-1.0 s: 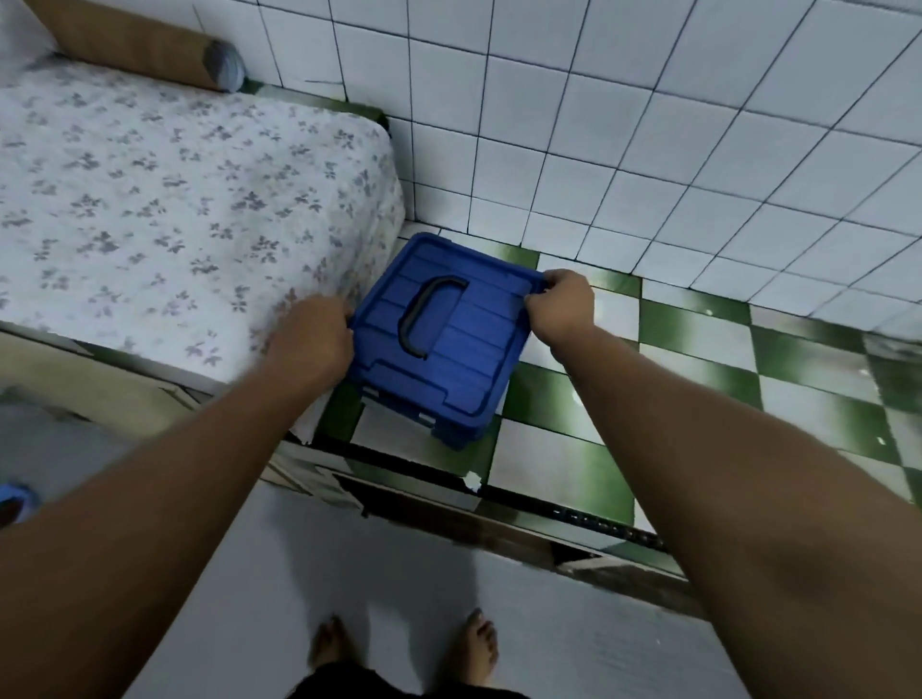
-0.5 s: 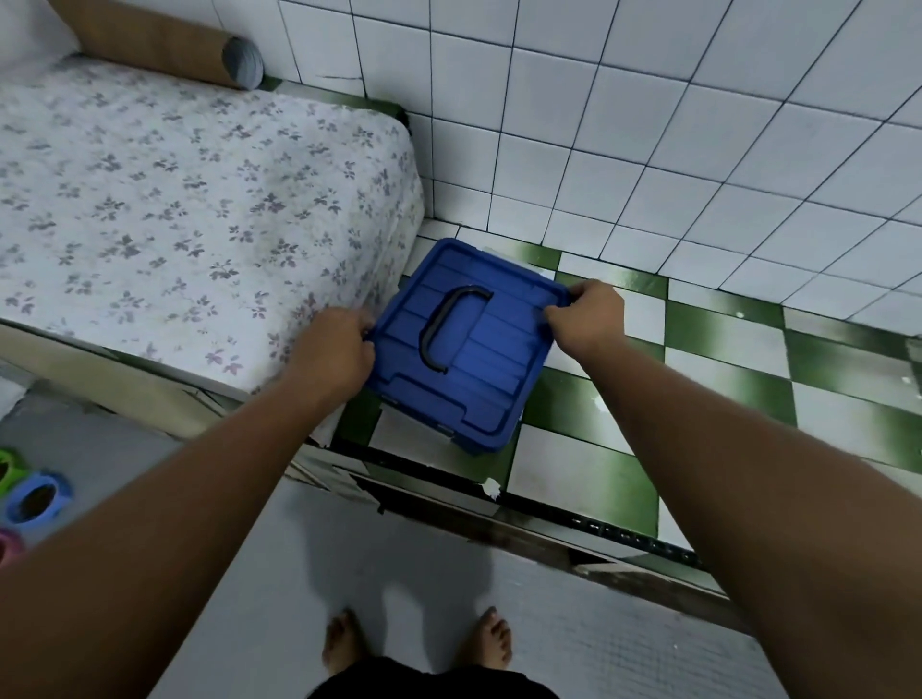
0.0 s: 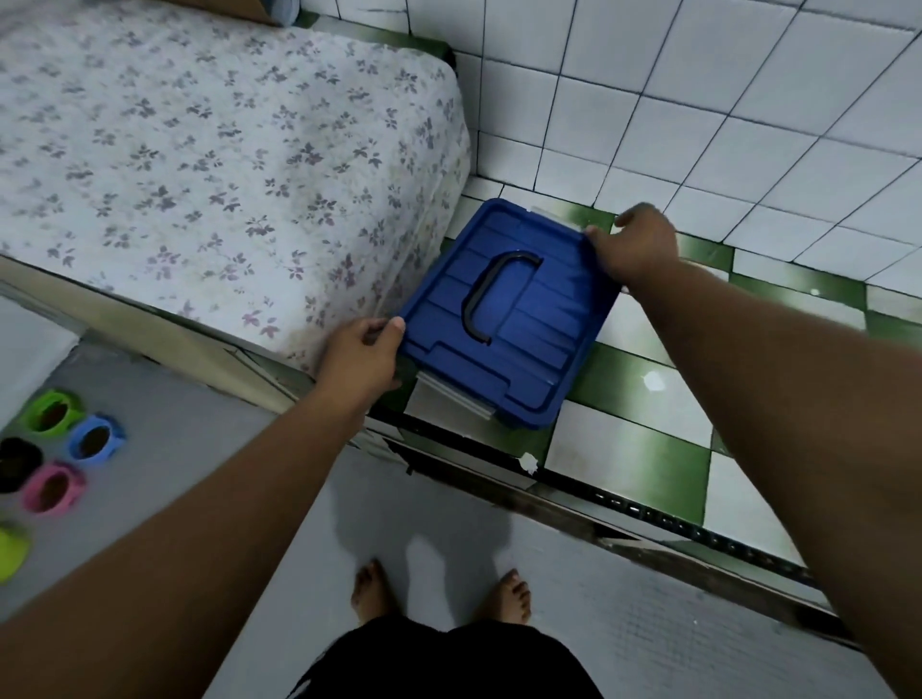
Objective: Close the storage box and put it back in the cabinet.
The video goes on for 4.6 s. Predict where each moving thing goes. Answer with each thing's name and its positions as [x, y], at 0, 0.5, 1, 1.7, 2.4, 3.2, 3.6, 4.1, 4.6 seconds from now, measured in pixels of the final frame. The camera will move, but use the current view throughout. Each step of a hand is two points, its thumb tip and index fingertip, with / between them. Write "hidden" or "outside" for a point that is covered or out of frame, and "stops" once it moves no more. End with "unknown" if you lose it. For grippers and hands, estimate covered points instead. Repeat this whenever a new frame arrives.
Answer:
blue plastic storage box with lid and black handle: [507, 310] [506, 309] [503, 307] [501, 307] [498, 309] [496, 398] [451, 593] [480, 558] [496, 469]
left hand: [399, 317]/[392, 327] [431, 395]/[420, 373] [442, 383]/[447, 375] [444, 380]/[444, 371] [458, 362]/[447, 367] [404, 374]/[388, 358] [361, 530]/[363, 491] [466, 589]/[435, 515] [470, 508]/[477, 445]
right hand: [588, 225]/[619, 229] [561, 220]/[570, 236] [555, 227]/[564, 230] [562, 227]/[569, 227] [564, 232]/[562, 238] [597, 408]/[614, 405] [557, 661]/[564, 630] [484, 593]/[533, 556] [499, 512]/[526, 470]

